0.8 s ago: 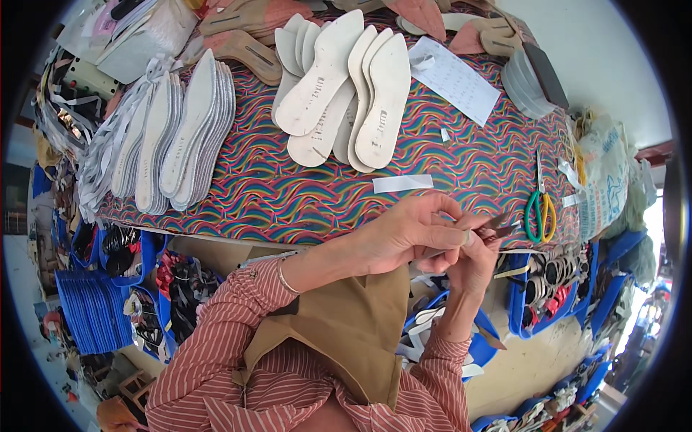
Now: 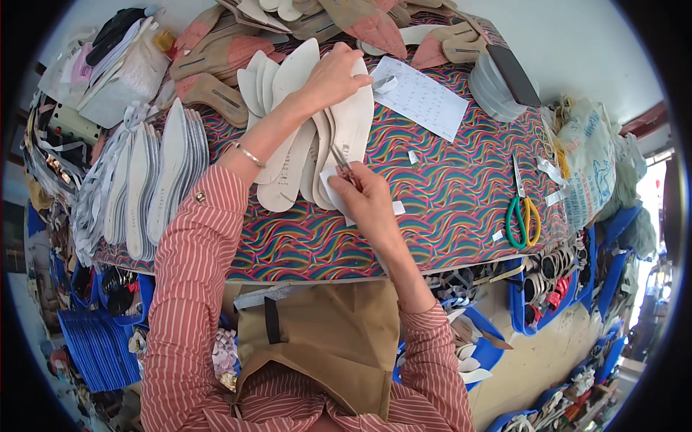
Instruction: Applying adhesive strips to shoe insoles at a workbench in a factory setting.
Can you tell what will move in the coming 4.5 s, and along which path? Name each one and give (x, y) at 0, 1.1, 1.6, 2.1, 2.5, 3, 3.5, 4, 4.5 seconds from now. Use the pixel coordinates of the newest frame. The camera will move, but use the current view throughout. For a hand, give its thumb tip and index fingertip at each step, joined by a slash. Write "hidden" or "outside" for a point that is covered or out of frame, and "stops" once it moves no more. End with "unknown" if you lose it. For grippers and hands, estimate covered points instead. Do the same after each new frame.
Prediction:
white pointed insole: (351, 117) (329, 115) (321, 116) (329, 215) (335, 250) (332, 256) (334, 257) (317, 235) (323, 230)
small metal thread snips: (344, 167) (314, 206) (321, 216) (537, 236) (415, 200) (411, 209) (424, 206) (385, 232) (375, 268)
silver adhesive strip: (337, 197) (318, 210) (324, 221) (480, 235) (388, 233) (381, 242) (381, 239) (362, 222) (363, 214)
left hand: (366, 78)/(365, 65) (320, 75)/(330, 57) (303, 96)/(315, 86) (326, 195)/(328, 185) (349, 238)/(355, 232) (349, 244)/(355, 232) (352, 249)/(357, 224) (327, 217)/(329, 191) (328, 199)/(329, 181)
right hand: (336, 184)/(337, 183) (327, 214)/(319, 200) (326, 222)/(319, 211) (505, 226)/(499, 229) (392, 204)/(389, 196) (392, 215)/(387, 207) (386, 214)/(383, 205) (363, 250)/(358, 237) (359, 262)/(355, 251)

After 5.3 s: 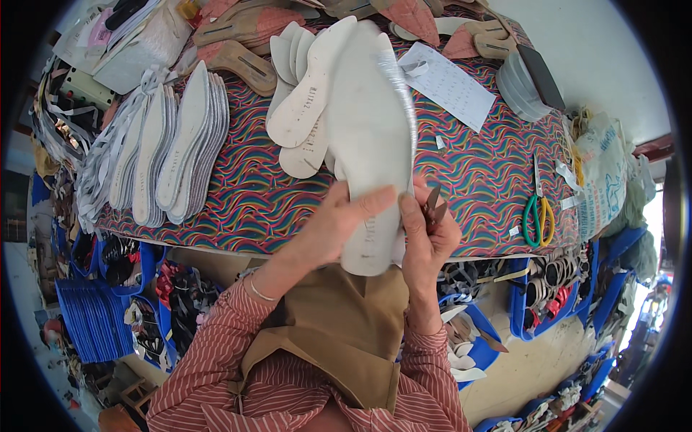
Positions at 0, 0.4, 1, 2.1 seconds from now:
white pointed insole: (372, 153) (356, 141) (386, 184) (318, 151)
small metal thread snips: (434, 210) (427, 252) (455, 194) (405, 287)
silver adhesive strip: (412, 162) (398, 155) (421, 199) (361, 149)
left hand: (384, 181)/(397, 162) (387, 200)/(401, 193) (405, 246)/(411, 227) (361, 152)/(373, 147)
right hand: (401, 209)/(400, 196) (410, 233)/(405, 228) (423, 191)/(422, 194) (397, 274)/(394, 250)

